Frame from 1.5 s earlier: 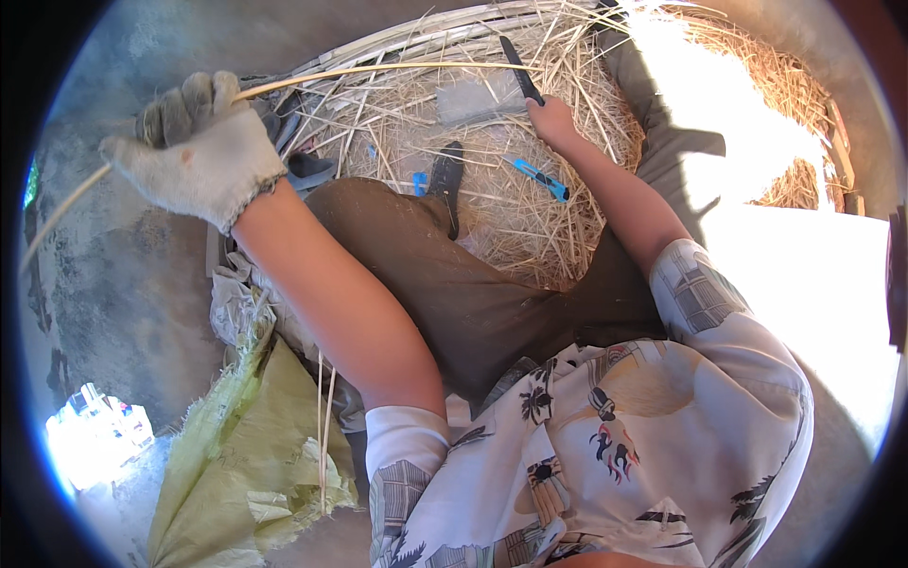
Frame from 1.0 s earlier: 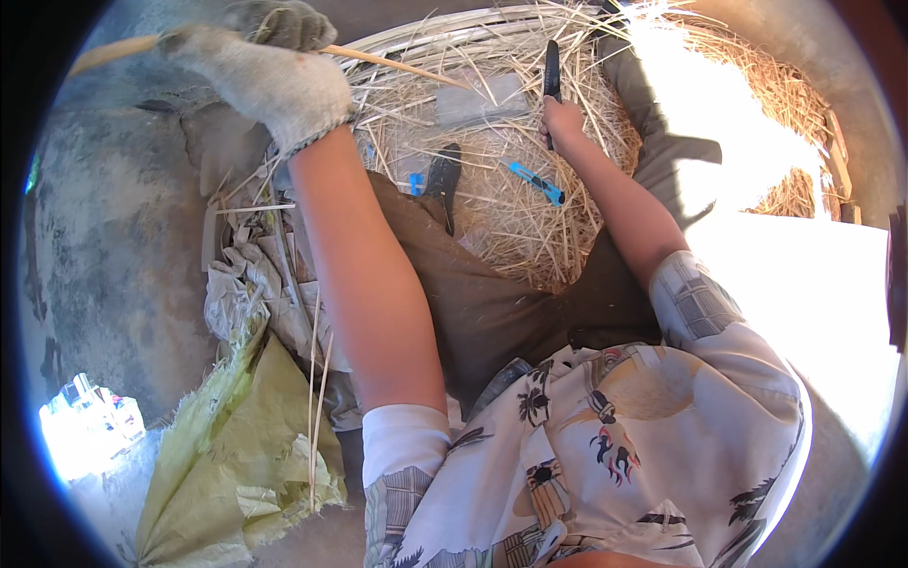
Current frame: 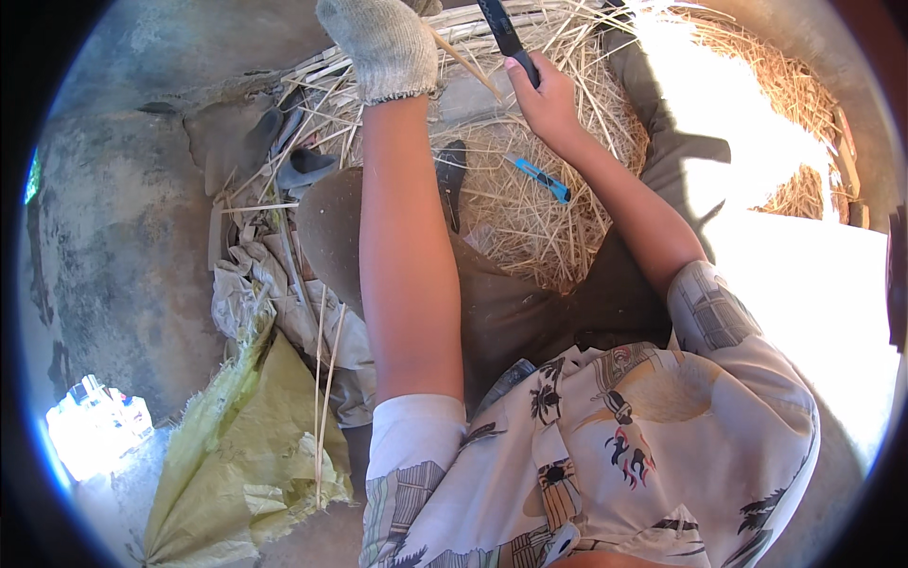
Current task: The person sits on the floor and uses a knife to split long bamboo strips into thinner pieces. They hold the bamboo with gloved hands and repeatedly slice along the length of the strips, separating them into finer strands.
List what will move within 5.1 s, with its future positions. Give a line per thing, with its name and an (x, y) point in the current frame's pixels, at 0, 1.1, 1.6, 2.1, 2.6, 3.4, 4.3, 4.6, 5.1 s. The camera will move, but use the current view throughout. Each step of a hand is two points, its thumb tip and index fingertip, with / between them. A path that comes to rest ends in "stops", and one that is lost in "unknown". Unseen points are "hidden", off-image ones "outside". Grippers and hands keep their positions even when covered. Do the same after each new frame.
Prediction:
long thin bamboo strip: (437, 38) (418, 44) outside outside outside outside (320, 8) (326, 7) (328, 14)
black knife: (506, 34) (546, 33) (508, 101) (522, 52) (514, 60) (510, 69) (496, 93) (544, 31) (496, 94)
left hand: outside outside/(356, 13) outside/(366, 16) outside outside outside/(399, 2) (387, 10)/(374, 18) (384, 13)/(374, 18) (385, 17)/(378, 24)
right hand: (509, 61)/(518, 76) (522, 89)/(526, 97) (518, 119)/(529, 124) (523, 86)/(526, 96) (517, 93)/(518, 110) (514, 100)/(517, 117) (510, 114)/(520, 118) (516, 84)/(519, 92) (515, 109)/(518, 122)

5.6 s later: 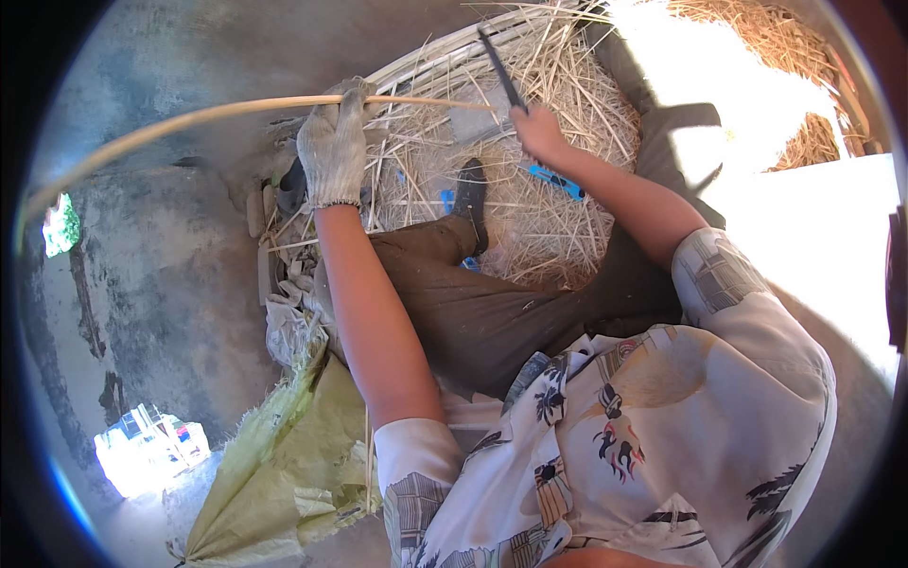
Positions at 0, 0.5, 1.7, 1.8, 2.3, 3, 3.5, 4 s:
long thin bamboo strip: (309, 101) (311, 104) (333, 67) (324, 76) (313, 92) (317, 76) (324, 75) (317, 85)
black knife: (505, 80) (508, 33) (491, 89) (485, 63) (522, 43) (530, 34) (493, 106) (491, 73)
left hand: (362, 89)/(362, 92) (367, 96)/(369, 99) (350, 39)/(380, 71) (345, 46)/(372, 83) (340, 59)/(358, 83) (344, 48)/(362, 74) (350, 44)/(369, 71) (347, 54)/(360, 85)
right hand: (514, 107)/(518, 121) (513, 83)/(518, 103) (502, 113)/(511, 132) (502, 101)/(510, 120) (500, 91)/(502, 106) (509, 87)/(511, 99) (498, 133)/(513, 142) (497, 110)/(509, 117)

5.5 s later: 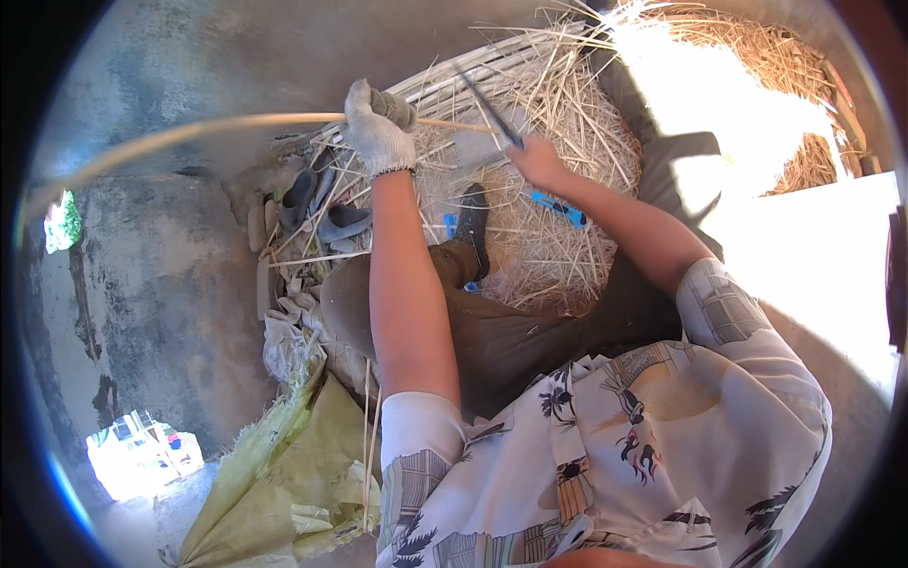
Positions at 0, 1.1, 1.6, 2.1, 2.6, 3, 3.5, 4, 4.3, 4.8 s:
long thin bamboo strip: (321, 118) (326, 104) (347, 103) (323, 125) (333, 113) (331, 117) (334, 114) (324, 132) (332, 118) (342, 95)
black knife: (494, 115) (508, 84) (549, 77) (485, 140) (497, 145) (495, 143) (500, 147) (502, 134) (531, 113) (505, 138)
left hand: (360, 84)/(369, 110) (345, 83)/(367, 94) (381, 75)/(388, 111) (351, 95)/(366, 120) (380, 79)/(382, 114) (370, 83)/(375, 115) (378, 78)/(380, 105) (360, 92)/(368, 121) (367, 88)/(374, 118) (407, 78)/(403, 113)
right hand: (508, 146)/(516, 149) (511, 120)/(515, 142) (518, 117)/(518, 133) (505, 146)/(513, 161) (506, 169)/(519, 188) (507, 157)/(513, 169) (505, 177)/(513, 192) (510, 163)/(521, 174) (515, 133)/(516, 142) (520, 152)/(527, 164)

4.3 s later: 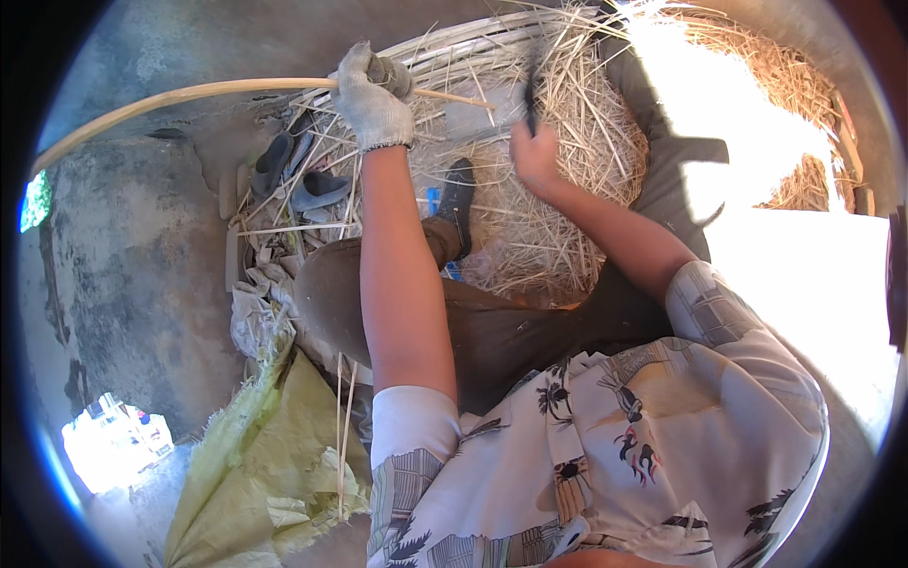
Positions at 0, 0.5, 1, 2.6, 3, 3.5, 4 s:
long thin bamboo strip: (315, 82) (330, 58) (303, 62) (336, 103) (323, 59) (315, 47) (296, 32)
black knife: (531, 94) (498, 117) (487, 77) (549, 49) (528, 67) (601, 62) (526, 105)
left hand: (358, 51)/(363, 85) (406, 43)/(397, 81) (349, 30)/(377, 37) (203, 139)/(260, 103) (238, 70)/(316, 48) (238, 45)/(281, 43) (225, 29)/(304, 21)
right hand: (512, 113)/(510, 122) (513, 133)/(519, 147) (489, 118)/(492, 122) (517, 55)/(520, 78) (527, 110)/(535, 134) (535, 94)/(530, 114) (516, 116)/(513, 133)

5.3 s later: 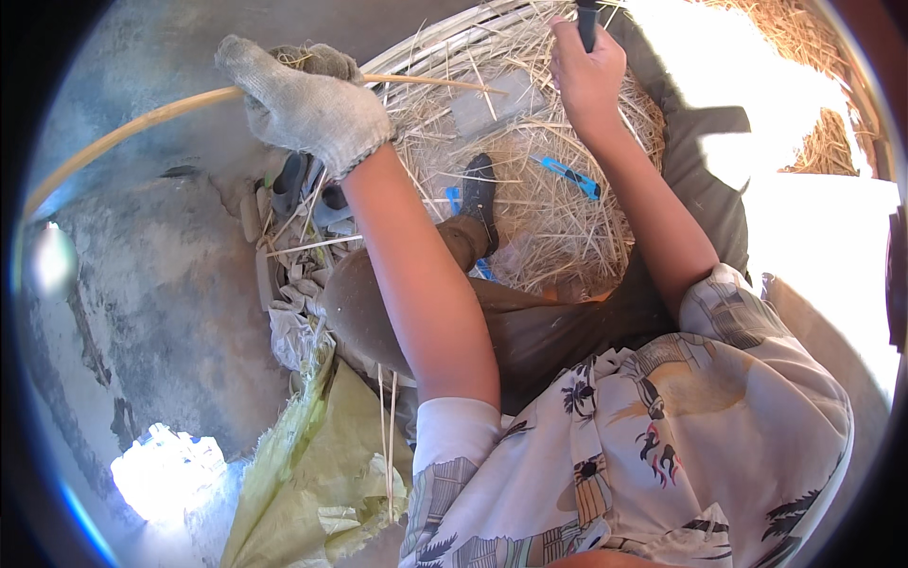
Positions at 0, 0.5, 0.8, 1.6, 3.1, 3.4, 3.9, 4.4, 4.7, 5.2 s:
long thin bamboo strip: (270, 88) (283, 98) (267, 84) (257, 80) (240, 77) (252, 38) outside outside outside outside
black knife: (586, 20) (586, 16) (513, 82) (590, 5) (509, 15) (433, 36) outside outside outside outside
left hand: (238, 50)/(276, 55) (225, 78)/(275, 76) (235, 50)/(294, 83) (265, 35)/(329, 58) (211, 76)/(234, 58) (200, 182)/(273, 35) (318, 186)/outside (467, 67)/(478, 51) (483, 53)/(479, 40) (472, 54)/(467, 59)
right hand: (550, 31)/(557, 59) (547, 41)/(544, 55) (528, 120)/(539, 128) (564, 32)/(573, 58) (480, 75)/(478, 69) (439, 113)/(450, 119) (478, 74)/(485, 82) (458, 89)/(455, 98) (460, 75)/(470, 86) (480, 61)/(476, 65)

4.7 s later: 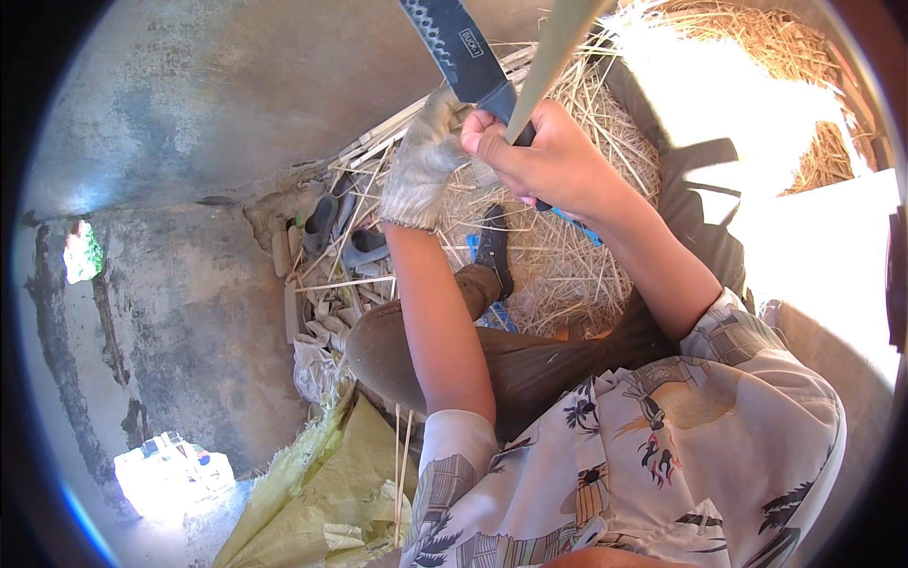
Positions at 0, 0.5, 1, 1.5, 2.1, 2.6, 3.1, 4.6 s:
long thin bamboo strip: (556, 50) (530, 38) (553, 21) (611, 23) (308, 58) (249, 222) (284, 184) (258, 170)
black knife: (472, 68) (480, 68) (530, 45) (588, 39) (452, 95) (400, 120) (532, 74) (515, 150)
left hand: (481, 120)/(482, 105) (478, 117)/(475, 120) (496, 99)/(511, 103) (427, 110)/(432, 111) (367, 58)/(309, 94) (151, 317)/(217, 254) (219, 246)/(269, 183) (206, 229)/(285, 181)
right hand: (460, 141)/(470, 148) (480, 126)/(478, 129) (507, 99)/(510, 109) (558, 70)/(564, 84) (454, 155)/(472, 172) (439, 169)/(452, 169) (521, 85)/(537, 112) (520, 160)/(534, 178)

